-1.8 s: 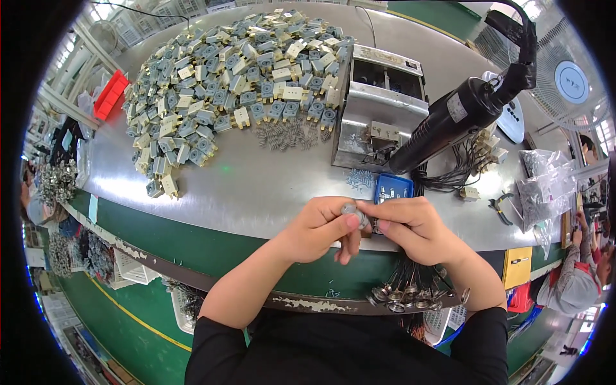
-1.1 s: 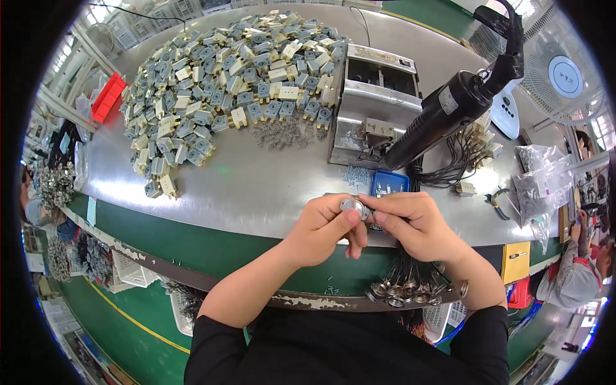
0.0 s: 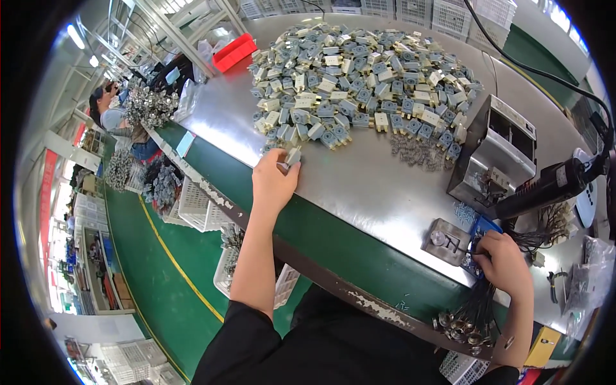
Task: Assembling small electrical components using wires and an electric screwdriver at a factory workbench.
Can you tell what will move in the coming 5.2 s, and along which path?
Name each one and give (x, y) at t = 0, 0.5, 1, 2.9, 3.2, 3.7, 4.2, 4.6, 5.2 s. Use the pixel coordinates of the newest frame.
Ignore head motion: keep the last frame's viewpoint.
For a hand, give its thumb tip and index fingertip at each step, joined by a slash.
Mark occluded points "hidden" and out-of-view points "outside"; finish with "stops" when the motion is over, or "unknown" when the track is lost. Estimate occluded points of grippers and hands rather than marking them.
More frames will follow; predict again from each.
round metal cap with black wire: (472, 249) (480, 229) (531, 253) (527, 261) (517, 261) (495, 255) (485, 251) (489, 242) (480, 236)
grey and cream switch housing: (292, 158) (393, 211) (462, 243) (449, 242) stops
left hand: (298, 165)/(286, 153) (388, 234)/(390, 187) (446, 258)/(447, 235) (439, 253)/(452, 245) (446, 250)/(452, 244) (431, 180)/(431, 167) (427, 181)/(429, 172) (441, 211)/(445, 203) (450, 231)/(457, 226)
right hand: (483, 258)/(485, 253) (495, 248)/(502, 244) (519, 243)/(521, 239) (514, 250)/(513, 243) (506, 249)/(507, 245) (496, 260)/(498, 252) (490, 261)/(493, 255) (480, 257)/(484, 249) (493, 252)/(490, 240)

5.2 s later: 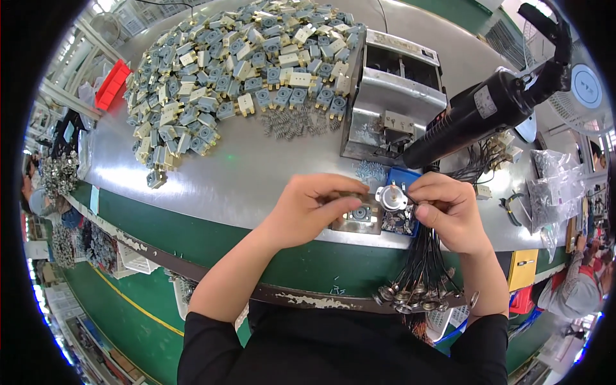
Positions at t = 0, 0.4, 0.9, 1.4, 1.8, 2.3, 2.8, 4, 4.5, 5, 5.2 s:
round metal cap with black wire: (392, 197) (408, 199) (394, 200) (365, 205) (362, 208) (362, 214) stops
left hand: (352, 203)/(360, 193) (359, 220)/(363, 208) (360, 221)/(362, 208) (360, 217)/(368, 187) (358, 220)/(362, 197) (359, 225)/(366, 205) (359, 225)/(366, 205) (364, 225)/(366, 205) (363, 226)/(364, 203) (362, 222)/(372, 207) (359, 224)/(369, 207)
right hand: (415, 211)/(407, 197) (424, 209)/(414, 200) (412, 212)/(409, 203) (392, 213)/(388, 205) (387, 213)/(383, 203) (385, 219)/(378, 211) (392, 213)/(380, 204) (384, 216)/(380, 206) (377, 210)/(375, 199) (499, 182)/(518, 129) (522, 131)/(441, 75)

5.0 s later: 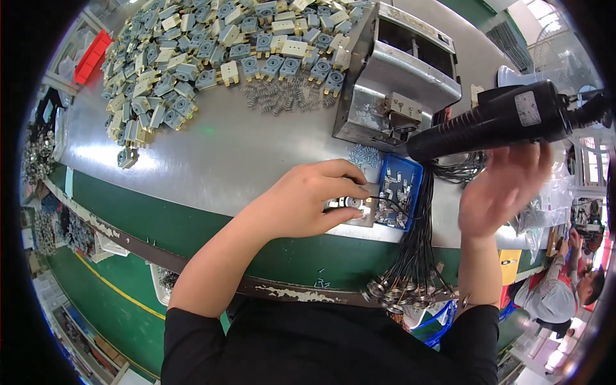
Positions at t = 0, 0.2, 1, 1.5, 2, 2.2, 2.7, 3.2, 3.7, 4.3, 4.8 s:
black electric screwdriver: (493, 119) (497, 117) (502, 74) (499, 73) (487, 148) (477, 160) (469, 204) (463, 187) (515, 92) (503, 76) (500, 100)
right hand: (514, 192)/(535, 137) (549, 145)/(464, 64) (574, 101)/(480, 26) (570, 99)/(473, 26) (577, 181)/(451, 58) (565, 204)/(442, 70) (530, 283)/(445, 157) (521, 247)/(423, 100) (592, 142)/(499, 31) (576, 110)/(476, 30) (587, 124)/(460, 29)

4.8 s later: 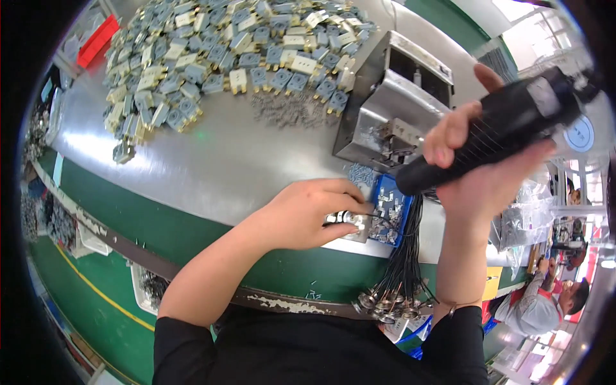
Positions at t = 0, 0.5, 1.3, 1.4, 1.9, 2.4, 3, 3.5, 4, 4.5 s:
round metal cap with black wire: (346, 218) (347, 215) (345, 215) (345, 215) (349, 211) (358, 234) (363, 226) (439, 257) (495, 193) hidden
grey and cream switch housing: (341, 218) (342, 216) (340, 216) (341, 217) (343, 213) (351, 235) (356, 228) (438, 259) (495, 193) hidden
black electric screwdriver: (493, 130) (457, 162) (447, 200) (445, 194) (490, 172) (458, 171) (500, 141) stops
left hand: (349, 228)/(361, 211) (358, 229)/(356, 212) (354, 230)/(351, 214) (355, 231)/(352, 214) (351, 227)/(367, 207) (352, 243)/(360, 228) (360, 235)/(358, 218) (369, 274)/(370, 243) (359, 278)/(360, 266) (369, 292)/(376, 281)
right hand: (567, 152)/(465, 66) (542, 202)/(411, 77) (507, 269)/(410, 152) (510, 265)/(411, 147) (566, 236)/(485, 71) (513, 211)/(454, 113) (371, 237)/(370, 211) (428, 235)/(434, 217) (486, 170)/(493, 171) (441, 221)/(439, 233)

